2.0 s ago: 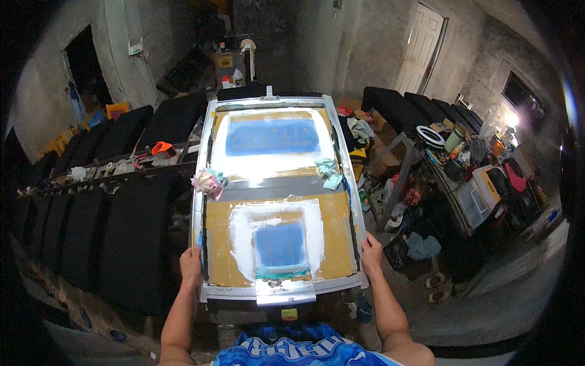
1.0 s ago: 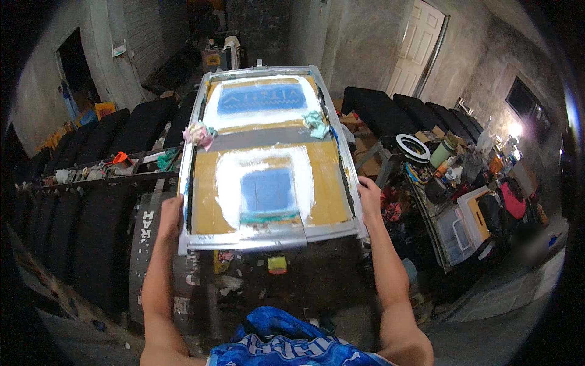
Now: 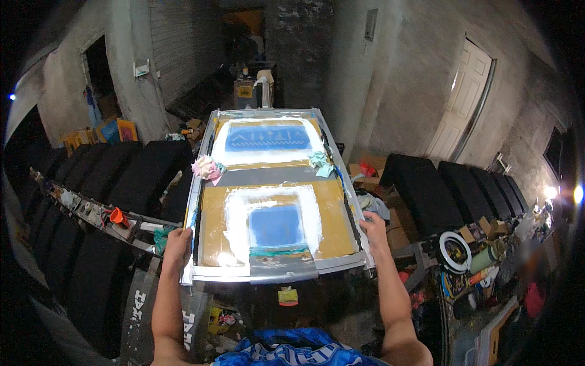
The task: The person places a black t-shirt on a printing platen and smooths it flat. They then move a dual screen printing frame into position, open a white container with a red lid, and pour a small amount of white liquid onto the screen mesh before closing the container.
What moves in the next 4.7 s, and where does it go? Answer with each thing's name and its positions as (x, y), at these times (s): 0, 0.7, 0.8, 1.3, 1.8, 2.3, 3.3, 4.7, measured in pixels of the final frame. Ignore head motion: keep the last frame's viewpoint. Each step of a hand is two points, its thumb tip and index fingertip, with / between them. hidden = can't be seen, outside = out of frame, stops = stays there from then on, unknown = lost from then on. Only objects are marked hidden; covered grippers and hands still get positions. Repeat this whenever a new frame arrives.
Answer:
aluminum dual screen printing frame: (271, 183) (269, 161) (272, 156) (297, 129) (318, 99) (307, 95) (306, 137) (321, 157)
crumpled pink rag: (207, 168) (205, 147) (209, 142) (236, 113) (262, 81) (247, 79) (245, 126) (274, 152)
crumpled mint green rag: (321, 164) (321, 142) (325, 137) (343, 117) (358, 95) (349, 89) (345, 121) (355, 138)
left hand: (190, 229)/(192, 235) (187, 211)/(189, 215) (190, 205)/(191, 212) (210, 178)/(209, 185) (236, 143)/(233, 148) (213, 136)/(216, 145) (228, 174)/(242, 185) (256, 206)/(267, 211)
right hand: (359, 220)/(361, 212) (360, 206)/(362, 199) (363, 201)/(365, 195) (379, 177)/(380, 171) (396, 149)/(395, 145) (392, 141)/(390, 138) (415, 160)/(396, 161) (367, 214)/(365, 214)

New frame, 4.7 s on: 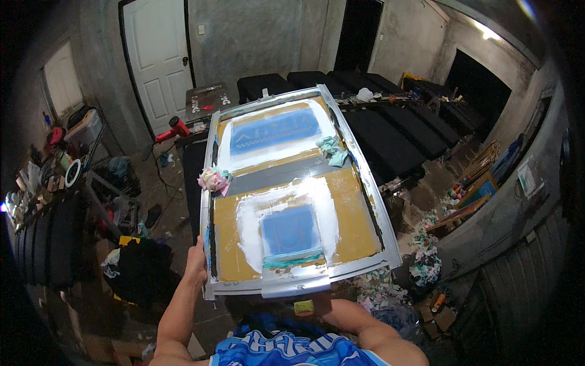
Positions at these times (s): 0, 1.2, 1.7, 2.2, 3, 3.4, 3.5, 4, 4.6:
aluminum dual screen printing frame: (281, 180) (235, 175) (233, 171) (231, 170) (235, 174) (234, 174) (235, 175) (233, 170) (233, 170)
crumpled pink rag: (215, 180) (186, 180) (183, 171) (184, 174) stops
crumpled mint green rag: (332, 151) (266, 149) (263, 148) (258, 144) (262, 149) (260, 149) (261, 149) (259, 145) (259, 145)
left hand: (202, 237)/(216, 241) (177, 218)/(184, 227) unknown
right hand: (331, 261)/(339, 254) (301, 193)/(302, 180) (293, 183)/(293, 171) (289, 183)/(290, 171) (295, 186)/(295, 174) (294, 187)/(294, 174) (294, 187)/(295, 174) (279, 177)/(278, 170) (251, 172)/(262, 161)

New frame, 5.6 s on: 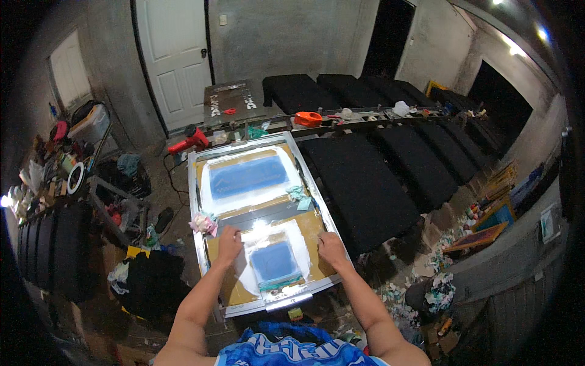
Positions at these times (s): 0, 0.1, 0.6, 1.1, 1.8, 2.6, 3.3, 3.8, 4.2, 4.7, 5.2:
crumpled mint green rag: (299, 197) (299, 197) (295, 189) (299, 207) (312, 289) (292, 268) (302, 231) (327, 232) (375, 270) (411, 340) outside
left hand: (239, 235)/(240, 232) (252, 229)/(253, 225) (271, 237)/(272, 234) (272, 222)/(274, 221) (305, 269)/(313, 271) (223, 254)/(221, 247) (211, 222)/(212, 216) (235, 219)/(227, 204) (325, 241)/(324, 230) (405, 322)/(407, 318) (403, 365)/(414, 361)
right hand: (320, 240)/(320, 236) (315, 235)/(315, 231) (301, 202)/(291, 191) (305, 211)/(302, 201) (316, 301)/(311, 290) (294, 265)/(288, 266) (306, 225)/(300, 227) (332, 222)/(324, 224) (376, 260)/(375, 268) (426, 332)/(418, 326) (414, 359)/(412, 354)

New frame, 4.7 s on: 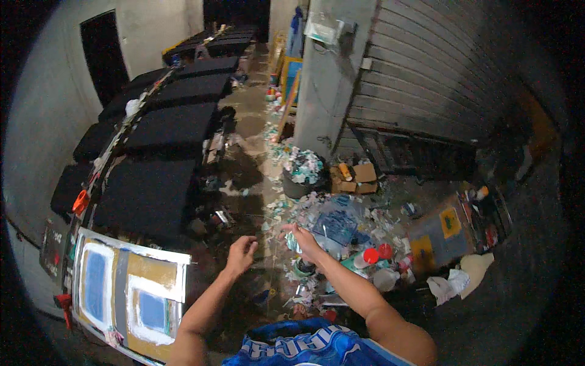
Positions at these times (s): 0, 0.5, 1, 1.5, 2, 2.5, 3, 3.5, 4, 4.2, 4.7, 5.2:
crumpled mint green rag: (292, 242) (334, 255) hidden hidden hidden hidden hidden hidden hidden hidden hidden hidden
white plastic jug with purple label: (385, 279) (385, 279) (388, 266) (387, 273) (386, 273) (387, 234) (362, 160) (314, 189) (316, 237) (346, 257) (364, 272) (381, 270)
left hand: (256, 244)/(255, 239) (331, 256)/(332, 243) (355, 258)/(357, 251) (339, 263)/(342, 254) (336, 263)/(341, 253) (339, 259)/(336, 256) (302, 271)/(300, 268) (276, 267)/(275, 263) (254, 257)/(257, 254) (273, 257)/(272, 257) (305, 248)/(305, 249) (319, 240)/(319, 240)
right hand: (292, 224)/(281, 227) (335, 238)/(325, 239) (388, 257)/(390, 262) (399, 263)/(401, 268) (396, 266)/(397, 268) (378, 222)/(378, 220) (381, 181)/(373, 174) (347, 200)/(340, 197) (362, 213)/(360, 218) (354, 229)/(358, 232) (373, 260)/(375, 261) (392, 264)/(391, 267)

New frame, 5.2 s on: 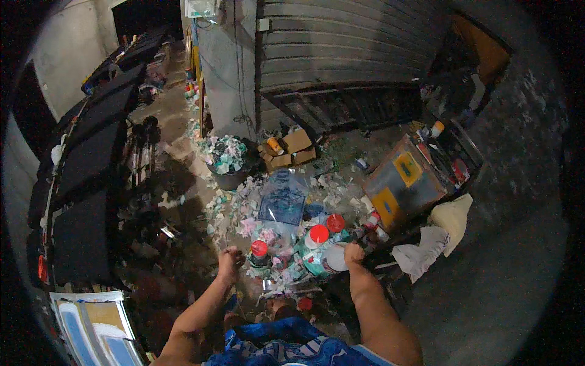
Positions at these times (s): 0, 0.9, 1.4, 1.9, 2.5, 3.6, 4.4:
white container with red label: (314, 241) (314, 241) (314, 241) (314, 242) (202, 274) hidden hidden
red container lid: (319, 234) (319, 234) (320, 234) (319, 236) (207, 265) hidden hidden
left hand: (234, 248)/(234, 248) (239, 249)/(240, 248) (246, 262)/(248, 262) (233, 266)/(234, 265) (219, 293)/(191, 267) unknown
right hand: (348, 246)/(349, 249) (345, 233)/(349, 234) (311, 247)/(322, 226) (316, 246)/(320, 227) (214, 282)/(198, 250) (83, 327)/(76, 322) unknown

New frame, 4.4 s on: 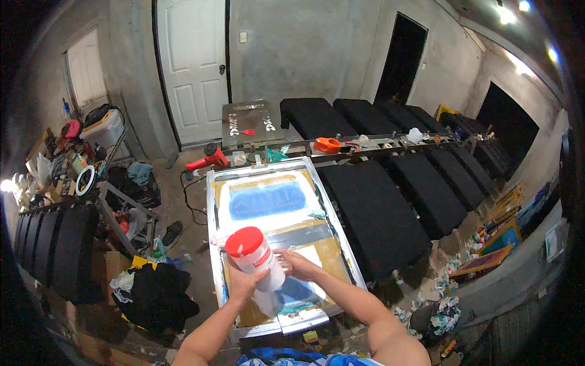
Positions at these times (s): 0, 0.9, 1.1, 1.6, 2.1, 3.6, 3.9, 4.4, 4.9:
white container with red label: (260, 265) (349, 314) (362, 311) (381, 337) (353, 318) (361, 312) (378, 334) (363, 303) (301, 240)
red container lid: (244, 242) (334, 305) (337, 293) (370, 341) (326, 313) (339, 288) (368, 318) (314, 336) (242, 333)
left hand: (271, 271)/(240, 246) (336, 319)/(339, 284) (349, 297)/(331, 278) (355, 352)/(384, 324) (330, 327)/(322, 299) (328, 295)/(344, 278) (366, 326)/(365, 308) (312, 343)/(310, 324) (239, 338)/(235, 324)
right hand: (281, 250)/(270, 253) (358, 304)/(343, 295) (365, 320)/(379, 299) (396, 332)/(388, 319) (368, 316)/(364, 301) (376, 293)/(356, 293) (396, 311)/(373, 314) (371, 282)/(361, 279) (292, 239)/(320, 217)

